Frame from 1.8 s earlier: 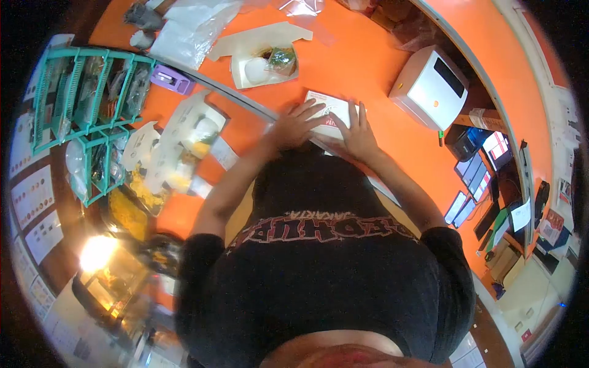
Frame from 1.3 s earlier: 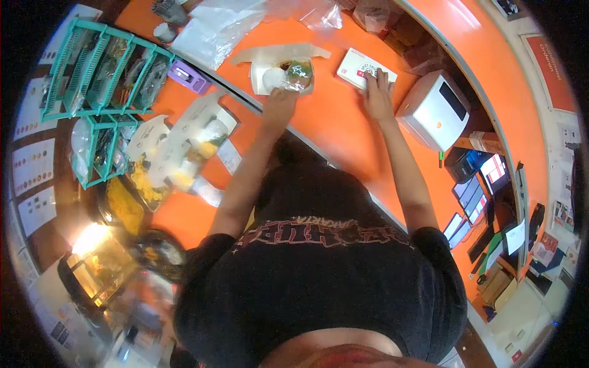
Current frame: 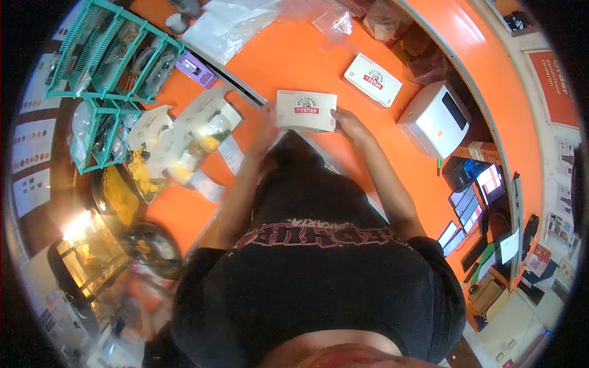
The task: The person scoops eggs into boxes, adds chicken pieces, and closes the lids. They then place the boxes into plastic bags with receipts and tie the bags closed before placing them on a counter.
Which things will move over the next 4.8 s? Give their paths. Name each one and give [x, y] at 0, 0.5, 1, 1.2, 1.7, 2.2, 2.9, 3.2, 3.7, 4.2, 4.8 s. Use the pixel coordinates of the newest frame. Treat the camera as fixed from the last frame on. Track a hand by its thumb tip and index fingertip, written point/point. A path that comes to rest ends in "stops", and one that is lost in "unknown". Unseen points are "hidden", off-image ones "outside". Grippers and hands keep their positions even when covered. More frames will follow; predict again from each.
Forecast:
white takeaway box with red logo: [306, 110] [304, 107] [310, 108] [318, 100] [376, 74] stops
clear plastic carrier bag: [328, 20] [328, 20] [326, 15] [325, 13] [323, 9] [333, 14] [311, 46] [285, 98] [255, 110] [237, 149] [264, 139]
left hand: [281, 113]/[280, 99] [294, 126]/[299, 104] [294, 123]/[301, 106] [300, 116]/[307, 104] [318, 28]/[321, 25] [331, 32]/[335, 28] [305, 52]/[301, 57] [270, 75]/[271, 84] [229, 108]/[229, 125] [221, 143]/[226, 158] [268, 141]/[260, 138]
right hand: [331, 111]/[328, 110] [321, 128]/[309, 96] [319, 133]/[309, 106] [328, 119]/[322, 94] [364, 88]/[375, 61] [347, 71]/[351, 55] [345, 99]/[354, 82] [324, 84]/[319, 80] [295, 98]/[288, 98] [292, 122]/[276, 118] [270, 123]/[264, 127]

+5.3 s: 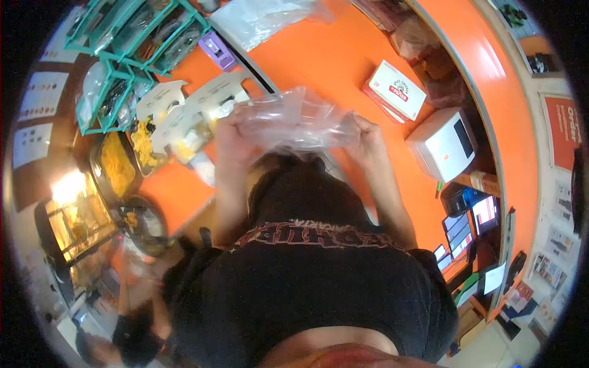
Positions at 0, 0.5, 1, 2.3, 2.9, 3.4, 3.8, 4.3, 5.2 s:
clear plastic carrier bag: [294, 121] [350, 112] [338, 69] [367, 151] [363, 139] [342, 135] [345, 132] [353, 135] [352, 135]
left hand: [247, 106]/[250, 99] [267, 113]/[262, 115] [277, 44]/[287, 29] [308, 122]/[315, 124] [327, 108]/[332, 107] [350, 126]/[354, 109] [334, 138]/[360, 122] [340, 135]/[366, 123] [396, 73]/[387, 75]
right hand: [354, 113]/[347, 110] [413, 104]/[418, 113] [408, 72]/[411, 62] [428, 160]/[425, 151] [412, 158]/[410, 156] [354, 142]/[356, 128] [349, 148]/[362, 123] [365, 148]/[376, 130] [418, 104]/[408, 102]

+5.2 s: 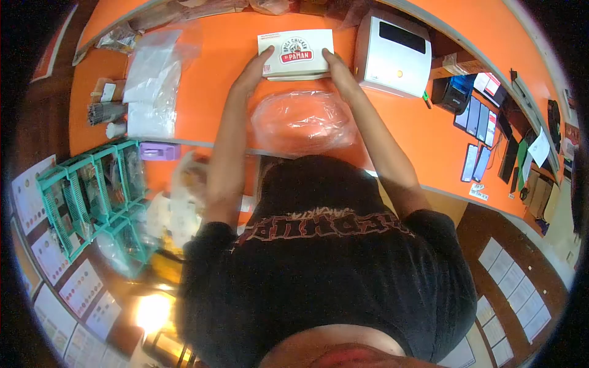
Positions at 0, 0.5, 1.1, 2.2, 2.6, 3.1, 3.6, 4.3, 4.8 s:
white takeaway box with red logo: [297, 76] [310, 150] [308, 137] stops
white takeaway box with red logo: [296, 52] [309, 126] [307, 121] stops
clear plastic carrier bag: [303, 121] [303, 121] [307, 141] [285, 154] stops
small clear plastic glove: hidden hidden hidden [110, 269] [157, 237] [179, 232] [181, 215] hidden hidden
small clear plastic glove: hidden hidden hidden hidden hidden [115, 264] [97, 279] [124, 259] [112, 284]
left hand: [274, 49]/[275, 53] [281, 117]/[277, 105] [245, 141]/[234, 133] [127, 269]/[121, 267] [123, 275]/[120, 272] [108, 263]/[109, 266] [99, 286]/[96, 283] [124, 268]/[123, 263] [109, 293]/[108, 286]
right hand: [324, 51]/[318, 53] [339, 130]/[341, 121] [369, 120]/[369, 110] [180, 243]/[173, 231] [165, 246]/[163, 238] [182, 242]/[181, 231] [192, 230]/[193, 223] [182, 243]/[179, 238] [293, 155]/[302, 146]

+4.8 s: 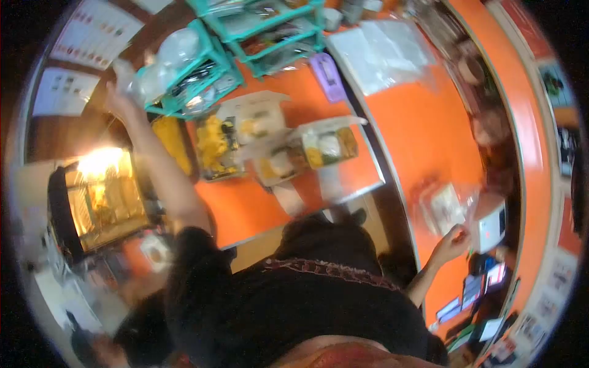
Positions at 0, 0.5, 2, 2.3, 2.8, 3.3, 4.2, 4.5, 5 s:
white takeaway box with red logo: [446, 208] [446, 208] [455, 204] [449, 202] [465, 211] [477, 185] [443, 192] [440, 197] [451, 228]
clear plastic carrier bag: [446, 212] [460, 219] [457, 204] [449, 200] [465, 212] [472, 184] [439, 194] [437, 197] [450, 223]
dark twist tie: hidden hidden hidden hidden hidden hidden [381, 22] [442, 160] [457, 232]
left hand: [111, 81]/[118, 75] [465, 239]/[469, 235] [474, 234]/[480, 230] [473, 211]/[477, 198] [460, 175]/[460, 177] [432, 177]/[442, 172] [378, 12]/[374, 15] [450, 161]/[447, 163] [459, 236]/[457, 233]
right hand: [455, 225]/[459, 226] [474, 246]/[470, 244] [449, 206]/[457, 193] [454, 195]/[460, 188] [507, 223]/[496, 228] [485, 185]/[484, 183] [443, 203]/[446, 202] [456, 210]/[457, 204] [462, 228]/[462, 226]

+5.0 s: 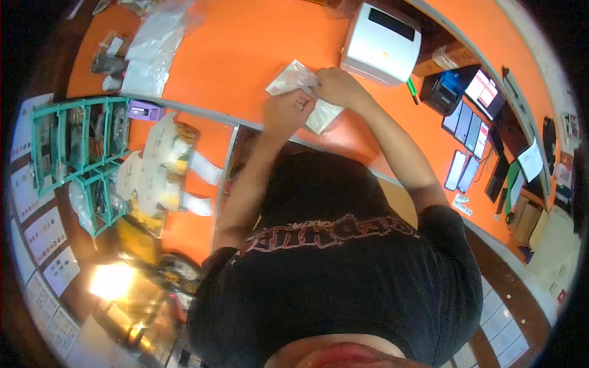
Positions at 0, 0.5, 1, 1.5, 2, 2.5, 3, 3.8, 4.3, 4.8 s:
clear plastic carrier bag: [306, 96] [300, 94] [305, 95] [310, 97] [310, 98] [312, 102] [317, 102] [325, 98] stops
dark twist tie: [304, 99] [305, 102] [307, 104] [321, 106] [315, 96] [322, 100] [306, 96] hidden hidden hidden
left hand: [313, 100]/[306, 100] [312, 103]/[305, 101] [303, 112]/[300, 110] [322, 110]/[317, 110] [310, 99]/[308, 97] [316, 100]/[314, 95] [301, 85]/[301, 83] [155, 304]/[153, 303] [128, 336]/[134, 340] [108, 316]/[108, 317]
right hand: [312, 88]/[320, 84] [319, 100]/[324, 97] [323, 101]/[323, 93] [331, 109]/[330, 97] [327, 93]/[322, 95] [329, 103]/[326, 99] [323, 111]/[317, 107] [336, 77]/[332, 83] [329, 81]/[331, 80] [248, 161]/[250, 142]

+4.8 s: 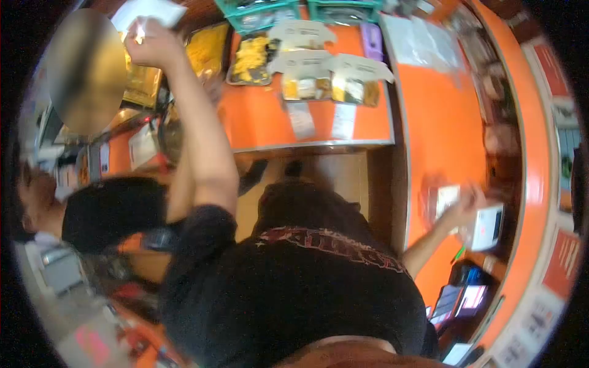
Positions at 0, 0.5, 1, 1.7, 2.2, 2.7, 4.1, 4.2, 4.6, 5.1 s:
white takeaway box with red logo: [445, 206] [445, 206] [445, 206] [445, 206] [445, 206] [445, 206] [445, 206] [445, 206] [499, 222] [549, 179]
clear plastic carrier bag: [444, 206] [444, 206] [437, 207] [433, 210] [432, 210] [433, 206] [438, 210] [436, 209] [484, 217] [544, 179]
white paper receipt: [149, 14] [444, 209] [437, 189] [438, 196] [439, 194] [443, 192] [448, 199] [448, 199] [505, 209] [550, 162]
small metal stapler: hidden hidden hidden hidden [265, 99] [397, 116] [439, 155] stops
left hand: [150, 20]/[145, 21] [429, 232]/[440, 231] [447, 183]/[442, 176] [347, 98]/[345, 99] [270, 100]/[263, 107] [406, 122]/[408, 113] [444, 165]/[449, 161] [441, 186]/[442, 180] [403, 181]/[404, 177] [391, 167]/[392, 164]
right hand: [460, 199]/[467, 196] [443, 209]/[438, 202] [456, 195]/[457, 199] [453, 197]/[454, 199] [452, 196]/[453, 198] [456, 198]/[456, 198] [459, 221]/[464, 222] [455, 223]/[459, 224] [515, 240]/[516, 241] [563, 191]/[568, 193]

